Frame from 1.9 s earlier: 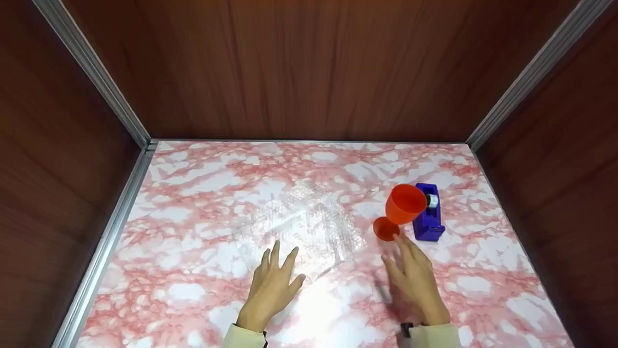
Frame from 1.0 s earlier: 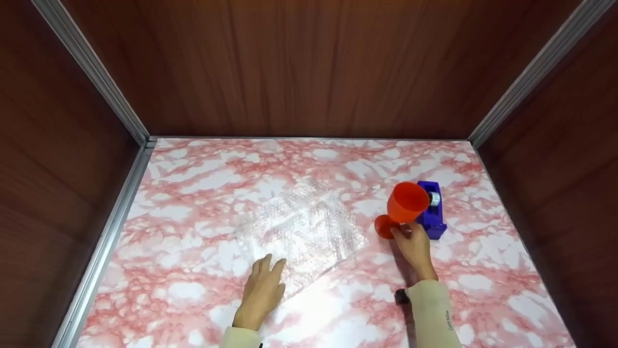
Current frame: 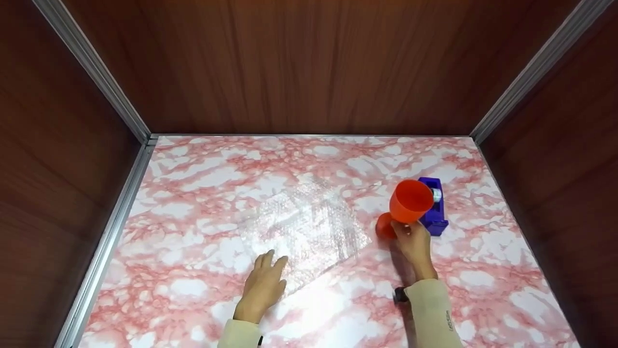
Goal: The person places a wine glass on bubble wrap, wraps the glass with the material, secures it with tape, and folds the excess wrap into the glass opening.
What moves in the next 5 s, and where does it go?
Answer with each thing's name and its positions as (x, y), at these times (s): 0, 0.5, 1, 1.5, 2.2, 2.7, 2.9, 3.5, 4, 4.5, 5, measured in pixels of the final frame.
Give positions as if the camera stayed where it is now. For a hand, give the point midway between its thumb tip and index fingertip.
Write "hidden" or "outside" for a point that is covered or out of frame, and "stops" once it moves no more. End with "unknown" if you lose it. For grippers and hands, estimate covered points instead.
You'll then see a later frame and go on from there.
orange plastic wine glass: (407, 208) (412, 215) (414, 221) (411, 225) (372, 213) (326, 221) (311, 231) (299, 236) stops
clear bubble wrap sheet: (304, 231) (312, 234) (329, 235) (340, 238) stops
left hand: (291, 266) (293, 263) (302, 256) (312, 259) (303, 252) (286, 248) (286, 248) (288, 248) (294, 233) (301, 230) (303, 232)
right hand: (400, 219) (403, 227) (404, 236) (401, 239) (366, 237) (326, 248) (313, 258) (301, 262) stops

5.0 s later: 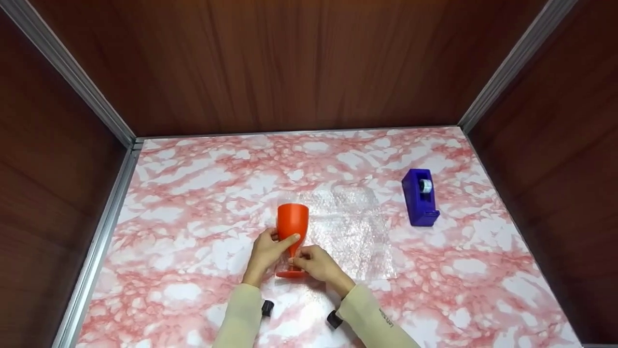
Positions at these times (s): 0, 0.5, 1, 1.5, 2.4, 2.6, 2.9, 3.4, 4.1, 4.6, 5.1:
left hand: (296, 230) (297, 230) (296, 229) (298, 229) (300, 227) (300, 226) (297, 224) (298, 222) (299, 222) (297, 218) (297, 216)
right hand: (298, 259) (303, 239) (302, 234) (306, 231) (312, 230) (312, 230) unknown

